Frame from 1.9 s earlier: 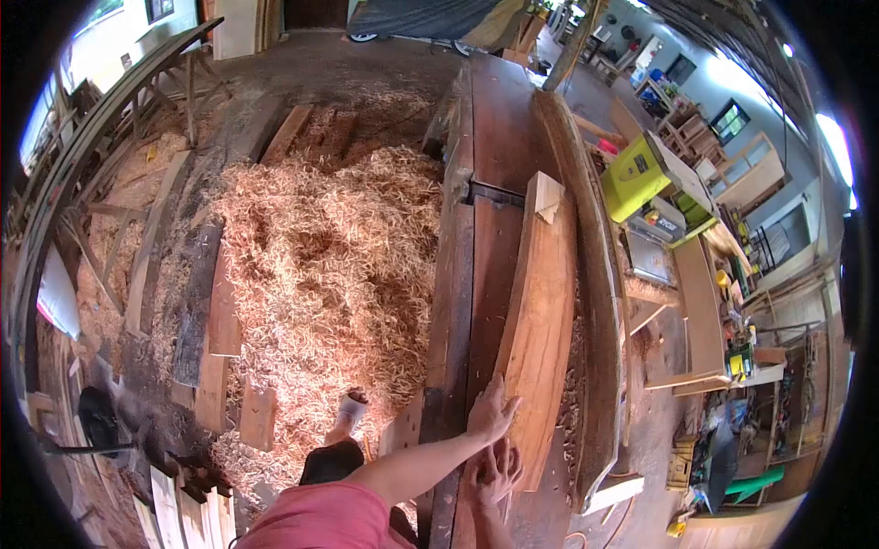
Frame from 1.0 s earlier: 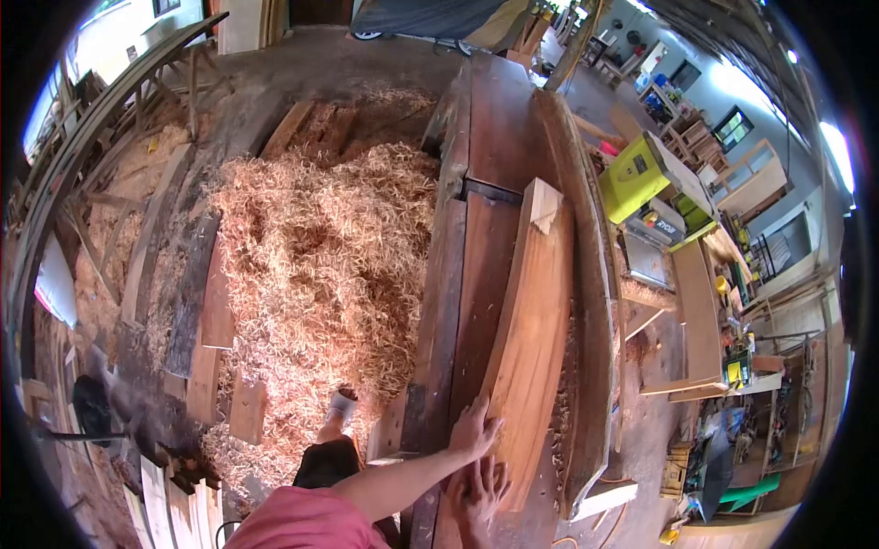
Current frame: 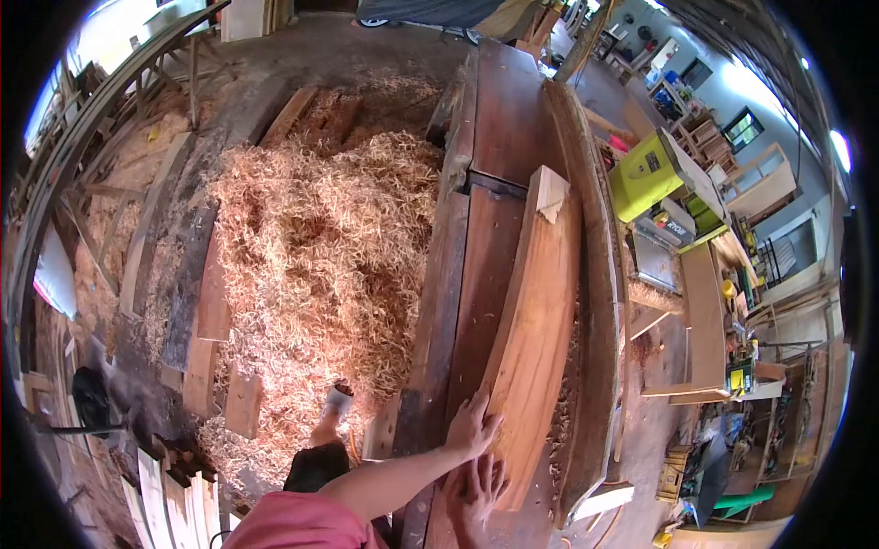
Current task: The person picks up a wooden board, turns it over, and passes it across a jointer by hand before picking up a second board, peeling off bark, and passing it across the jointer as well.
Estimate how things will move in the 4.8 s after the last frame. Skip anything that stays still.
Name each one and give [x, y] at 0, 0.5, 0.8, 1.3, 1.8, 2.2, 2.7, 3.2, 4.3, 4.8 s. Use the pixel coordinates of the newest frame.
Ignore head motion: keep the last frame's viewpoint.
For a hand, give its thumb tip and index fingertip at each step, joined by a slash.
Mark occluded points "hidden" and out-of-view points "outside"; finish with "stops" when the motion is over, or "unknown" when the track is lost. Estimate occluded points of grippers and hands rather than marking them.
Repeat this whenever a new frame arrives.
reddish wooden board with a pale tip: [536, 332] [537, 316] [530, 383] [530, 357] [533, 340] [535, 325] [538, 278] [535, 327] [533, 346] [533, 337]
left hand: [501, 415]/[485, 388] [506, 390]/[490, 360] [480, 474]/[465, 444] [490, 447]/[475, 418] [494, 430]/[480, 399] [499, 413]/[483, 382] [512, 342]/[497, 313] [496, 410]/[481, 377] [487, 438]/[474, 405] [491, 429]/[475, 397]
right hand: [460, 476]/[474, 459] [466, 457]/[480, 435] [435, 528]/[451, 512] [448, 505]/[461, 487] [451, 489]/[465, 472] [461, 475]/[473, 457] [482, 407]/[491, 387] [452, 471]/[469, 452] [441, 495]/[455, 481] [449, 491]/[461, 471]

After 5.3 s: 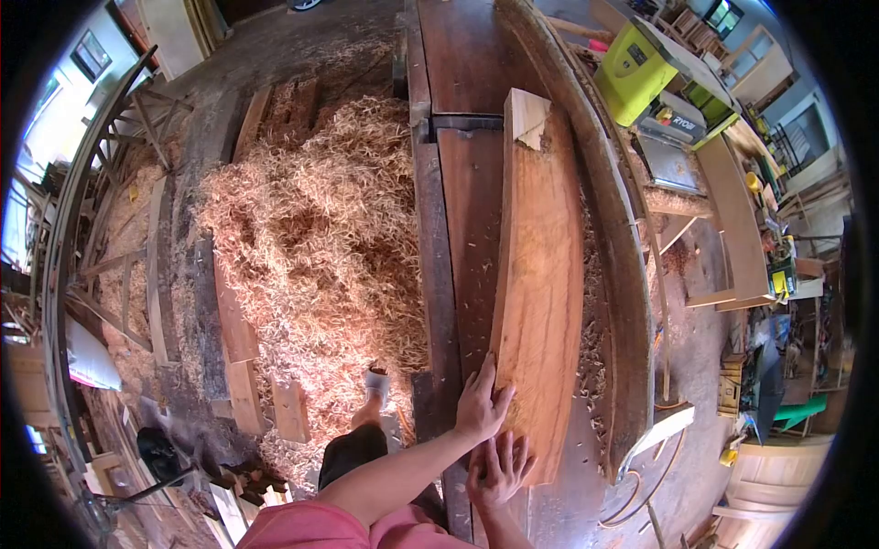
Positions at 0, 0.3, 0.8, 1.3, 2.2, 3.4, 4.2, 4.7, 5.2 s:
reddish wooden board with a pale tip: [541, 277] [540, 275] [541, 264] [537, 236] [481, 88] [467, 51] [470, 41] [456, 31] [456, 31]
left hand: [514, 387]/[489, 354] [514, 383]/[490, 349] [515, 368]/[491, 335] [517, 332]/[492, 300] [431, 191]/[413, 183] [430, 195]/[413, 191] [436, 197]/[415, 189] [436, 192]/[414, 182] [400, 79]/[397, 104]
right hand: [480, 458]/[490, 440] [480, 456]/[492, 434] [486, 441]/[502, 414] [493, 411]/[507, 381] [465, 161]/[475, 139] [461, 98]/[463, 82] [448, 84]/[457, 72] [371, 79]/[388, 74] [448, 282]/[482, 263]

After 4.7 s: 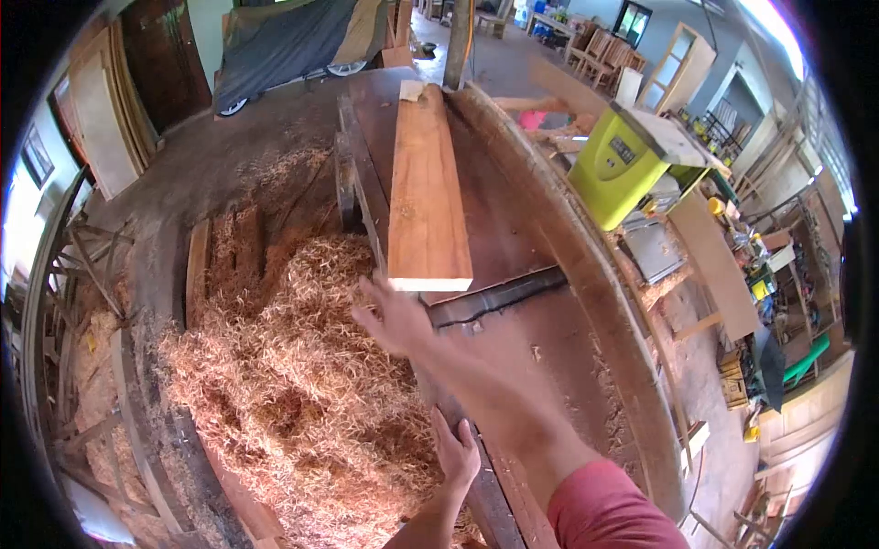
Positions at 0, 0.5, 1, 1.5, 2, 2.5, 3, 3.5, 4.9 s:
reddish wooden board with a pale tip: [426, 176] [426, 176] [425, 200] [442, 345] [541, 547] outside outside outside outside
left hand: [465, 421]/[433, 408] [378, 271]/[377, 293] [376, 308]/[372, 321] [447, 495]/[434, 480] outside outside outside outside outside
right hand: [355, 308]/[368, 281] [501, 499]/[525, 469] [505, 501]/[528, 470] [479, 528]/[515, 489] outside outside outside outside outside

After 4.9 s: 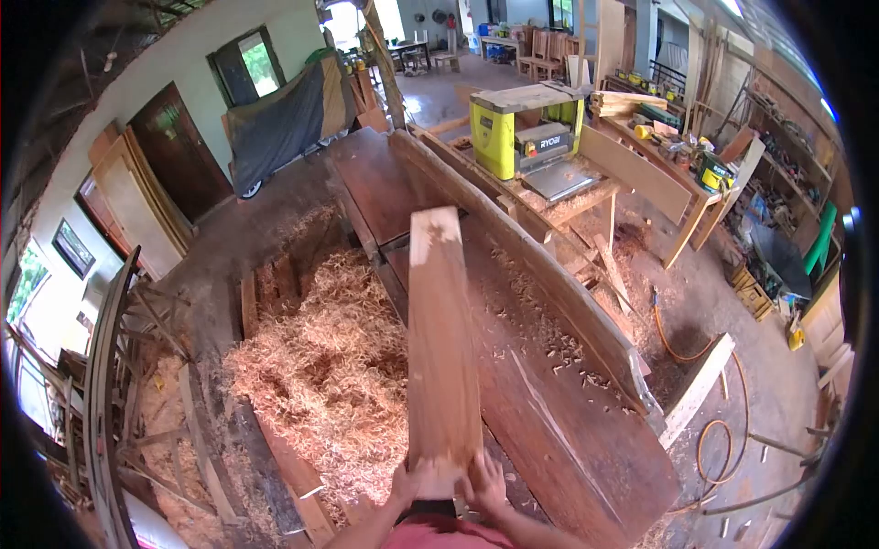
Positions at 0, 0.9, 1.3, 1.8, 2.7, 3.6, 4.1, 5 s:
reddish wooden board with a pale tip: [442, 343] [453, 323] [443, 307] [427, 285] [453, 360] [456, 327] [453, 322] [451, 316]
left hand: [431, 463]/[425, 454] [429, 427]/[426, 425] [420, 411]/[416, 411] [404, 368]/[402, 372] [428, 471]/[426, 467] [428, 439]/[424, 436] [429, 432]/[424, 430] [426, 421]/[422, 421]
right hand: [464, 478]/[478, 452] [470, 442]/[485, 422] [459, 423]/[475, 404] [438, 380]/[455, 362] [465, 493]/[484, 470] [471, 455]/[487, 434] [471, 446]/[486, 427] [468, 434]/[482, 416]

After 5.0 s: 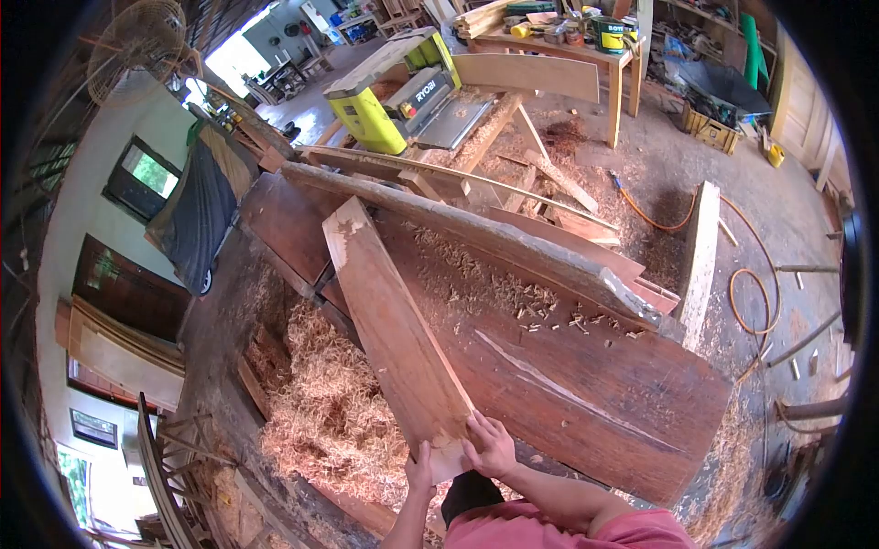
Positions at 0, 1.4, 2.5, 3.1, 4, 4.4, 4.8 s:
reddish wooden board with a pale tip: [393, 332] [370, 312] [347, 405] [473, 428] [550, 443] [513, 446] [485, 427]
left hand: [424, 443]/[425, 440] [394, 406]/[399, 409] [398, 503]/[438, 482] [525, 515]/[514, 505] [557, 472]/[550, 472] [469, 410]/[463, 408] [418, 283]/[378, 272]
right hand: [464, 443]/[470, 419] [429, 403]/[435, 381] outside/[412, 494] [579, 536]/[593, 505] [674, 513]/[688, 494] [531, 444]/[547, 407] [521, 413]/[544, 387]

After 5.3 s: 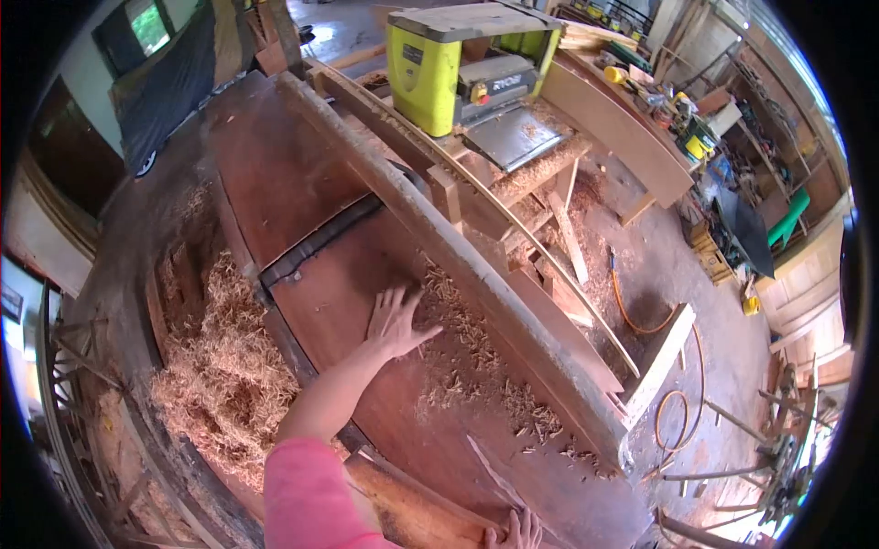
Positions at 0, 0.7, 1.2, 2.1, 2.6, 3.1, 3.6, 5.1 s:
reddish wooden board with a pale tip: [429, 519] outside outside outside [529, 510] [531, 463] [506, 408] [459, 361]
left hand: [437, 321]/[409, 275] [578, 478]/[573, 433] [519, 489]/[533, 424] outside [526, 506]/[504, 490] [559, 462]/[532, 435] [534, 415]/[505, 382] [490, 364]/[456, 327]
right hand: [490, 529]/[517, 510] [487, 533]/[511, 519] [496, 540]/[516, 525] outside outside outside/[602, 533] [577, 531]/[590, 507] [544, 498]/[555, 474]

